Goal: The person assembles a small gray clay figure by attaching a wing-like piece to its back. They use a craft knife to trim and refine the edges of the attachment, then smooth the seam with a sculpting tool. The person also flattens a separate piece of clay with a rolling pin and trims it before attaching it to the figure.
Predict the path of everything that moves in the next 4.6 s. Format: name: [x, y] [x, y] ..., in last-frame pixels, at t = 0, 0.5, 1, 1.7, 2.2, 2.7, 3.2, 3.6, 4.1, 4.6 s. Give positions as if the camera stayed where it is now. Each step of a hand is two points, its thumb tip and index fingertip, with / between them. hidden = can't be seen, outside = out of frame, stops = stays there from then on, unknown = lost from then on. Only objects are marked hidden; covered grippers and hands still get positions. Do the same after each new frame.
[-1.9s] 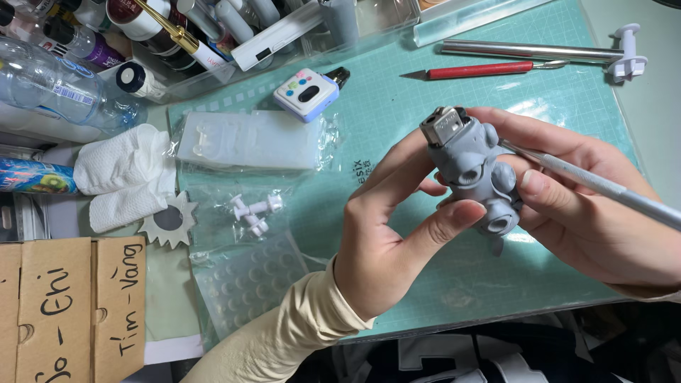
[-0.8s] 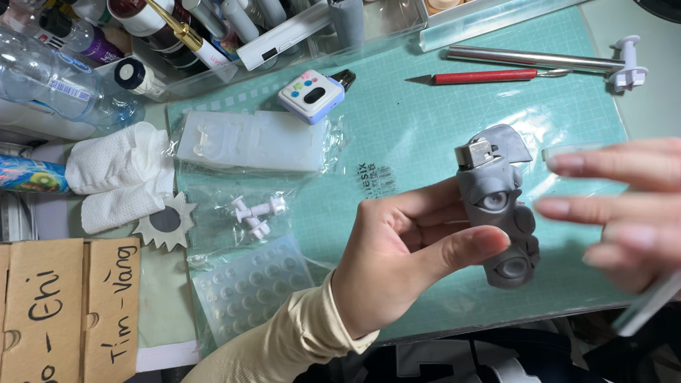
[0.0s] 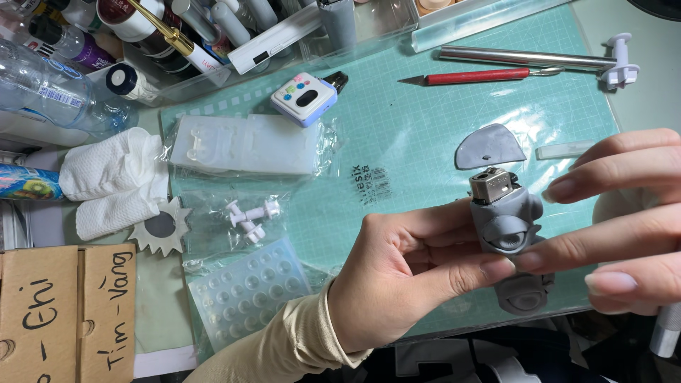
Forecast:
lighter covered in gray sculpted clay: [508, 232] [502, 216] [502, 216] [486, 192] [480, 188] [491, 190] [484, 184] [483, 185] [492, 197] [499, 203]
silver craft knife: [669, 319] [671, 274] [665, 238] [638, 183] [649, 192] [671, 162] outside [657, 171] [676, 166] [679, 172]
left hand: [496, 267]/[512, 224] [488, 259]/[486, 173] [495, 255]/[493, 172] [475, 224]/[482, 159] [459, 217]/[457, 142] [471, 225]/[459, 141] [473, 225]/[450, 137] [481, 225]/[462, 138] [477, 238]/[464, 150] [501, 255]/[491, 167]
right hand: [586, 299]/[592, 273] [558, 231]/[608, 188] [533, 232]/[581, 170] [520, 237]/[557, 148] [515, 246]/[564, 158] [540, 190]/[587, 117] [534, 206]/[580, 131] [536, 198]/[577, 125] [538, 194]/[592, 116] [541, 202]/[600, 113]

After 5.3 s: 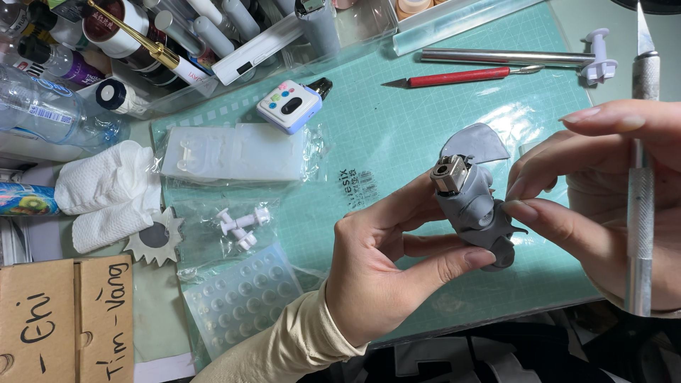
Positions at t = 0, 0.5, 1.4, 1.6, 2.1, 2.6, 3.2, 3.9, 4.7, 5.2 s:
lighter covered in gray sculpted clay: [473, 211] [477, 214] [471, 216] [471, 219] [459, 220] [488, 266] [438, 225] [431, 219] [423, 214] [489, 199]
silver craft knife: [641, 165] [639, 168] [664, 244] [666, 238] outside outside [633, 288] [627, 286] [573, 297] outside
left hand: [479, 261]/[462, 160] [482, 261]/[467, 163] [477, 262]/[461, 174] [480, 266]/[459, 179] [478, 236]/[435, 173] [504, 300]/[429, 227] [474, 239]/[397, 212] [468, 231]/[398, 206] [463, 223]/[389, 206] [507, 245]/[381, 118]
right hand: [517, 201]/[563, 112] [514, 205]/[567, 116] [566, 259]/[584, 210] [571, 262]/[592, 199] [521, 291]/[552, 281] [543, 312]/[602, 330] [487, 258]/[510, 244] [488, 268]/[506, 242] [481, 287]/[484, 270] [647, 154]/[640, 47]

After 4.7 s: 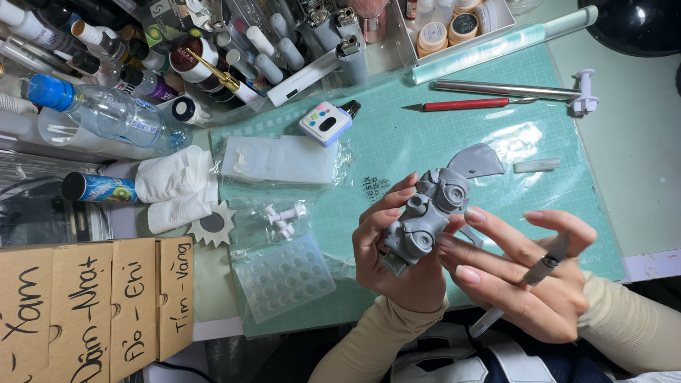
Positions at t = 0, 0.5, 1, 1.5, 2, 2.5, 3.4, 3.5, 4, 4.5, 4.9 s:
lighter covered in gray sculpted clay: [424, 219] [474, 211] [445, 158] [456, 112] [447, 127] [447, 131] [447, 135] [447, 136] [448, 138] [450, 145] [439, 132]
silver craft knife: [527, 283] [645, 176] [552, 142] [527, 132] [514, 147] [519, 153] [519, 158] [519, 158] [522, 159] [520, 157] [545, 157]
left hand: [453, 227]/[399, 212] [484, 245]/[395, 142] [453, 206]/[374, 51] [394, 120]/[395, 112] [429, 142]/[415, 131] [429, 147]/[420, 142] [424, 144]/[421, 134] [422, 145]/[422, 135] [430, 154]/[422, 110] [433, 158]/[431, 117] [420, 145]/[429, 111]
right hand: [464, 275]/[465, 261] [561, 191]/[566, 120] [497, 146]/[438, 127] [478, 132]/[447, 89] [467, 153]/[446, 104] [469, 156]/[447, 107] [471, 163]/[447, 113] [471, 165]/[448, 116] [476, 165]/[453, 116] [479, 176]/[455, 124] [521, 139]/[472, 101]

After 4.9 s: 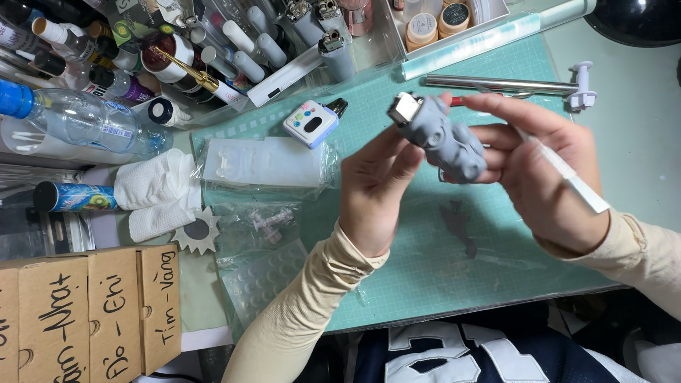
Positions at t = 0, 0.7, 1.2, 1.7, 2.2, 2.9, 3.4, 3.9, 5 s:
lighter covered in gray sculpted clay: [439, 136] [447, 152] [443, 157] [441, 158] [441, 145] [452, 159] stops
silver craft knife: [555, 163] [549, 187] [549, 194] [544, 196] [659, 109] [580, 251] [575, 253] [566, 252] [562, 250]
left hand: [419, 151]/[428, 112] [429, 159]/[441, 124] [446, 182]/[448, 147] [442, 182]/[449, 149] [455, 187]/[438, 123] [472, 205]/[437, 141] [474, 206]/[434, 139] [475, 206]/[433, 141] [473, 201]/[436, 131]
right hand: [530, 145]/[474, 100] [473, 227]/[496, 171] [492, 235]/[488, 177] [491, 239]/[482, 180] [590, 175]/[586, 138] [488, 224]/[501, 202] [489, 226]/[498, 197] [488, 227]/[497, 198] [494, 223]/[497, 197]

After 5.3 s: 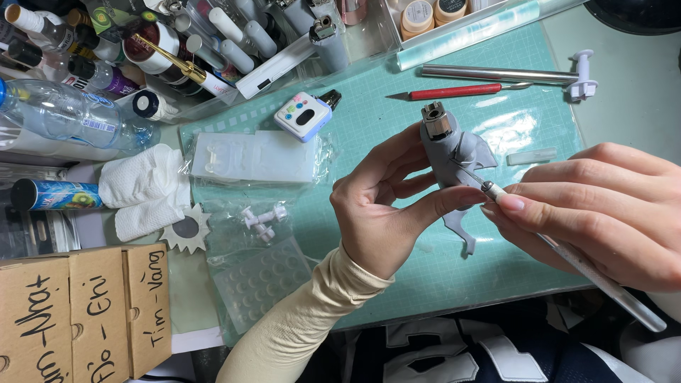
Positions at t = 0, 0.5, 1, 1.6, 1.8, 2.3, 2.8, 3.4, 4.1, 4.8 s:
lighter covered in gray sculpted clay: [449, 154] [447, 152] [451, 155] [455, 159] [457, 160] [455, 162] [453, 166] [452, 181] [455, 193] [455, 201]
silver craft knife: [564, 250] [568, 251] [574, 253] [581, 253] [585, 252] [590, 247] [591, 235] stops
left hand: [470, 198]/[433, 125] [469, 197]/[431, 124] [471, 204]/[440, 125] [466, 201]/[444, 124] [464, 202]/[446, 125] [461, 201]/[448, 119] [454, 204]/[451, 133] [448, 209]/[463, 158] [443, 222]/[468, 168] [439, 228]/[470, 175]
right hand: [495, 223]/[497, 199] [502, 225]/[497, 199] [494, 227]/[501, 199] [502, 229]/[503, 201] [498, 230]/[505, 202] [501, 229]/[504, 205] [501, 220]/[511, 205] [511, 233]/[512, 210] [512, 236]/[524, 219] [520, 241]/[527, 221]

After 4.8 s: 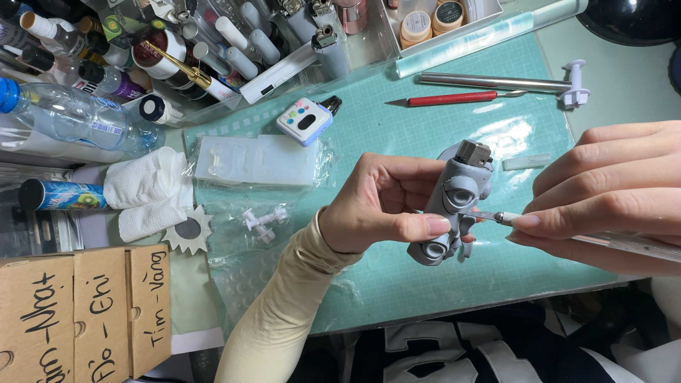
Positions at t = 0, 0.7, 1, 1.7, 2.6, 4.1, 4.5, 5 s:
lighter covered in gray sculpted clay: [452, 203] [449, 203] [449, 203] [444, 168] [464, 181] [474, 198] [475, 208] [474, 206]
silver craft knife: [585, 235] [593, 234] [594, 233] [618, 236] [570, 245] [657, 181] [634, 197] [617, 193]
left hand: [436, 229]/[467, 179] [431, 228]/[467, 180] [432, 227]/[466, 182] [437, 214]/[439, 132] [459, 222]/[460, 146] [458, 218]/[487, 172] [461, 228]/[492, 190] [461, 228]/[487, 185]
right hand: [516, 243]/[522, 224] [522, 239]/[529, 224] [529, 240]/[536, 223] [573, 178]/[531, 164] [536, 236]/[507, 215] [652, 216]/[609, 188] [628, 242]/[588, 226] [584, 227]/[569, 221]

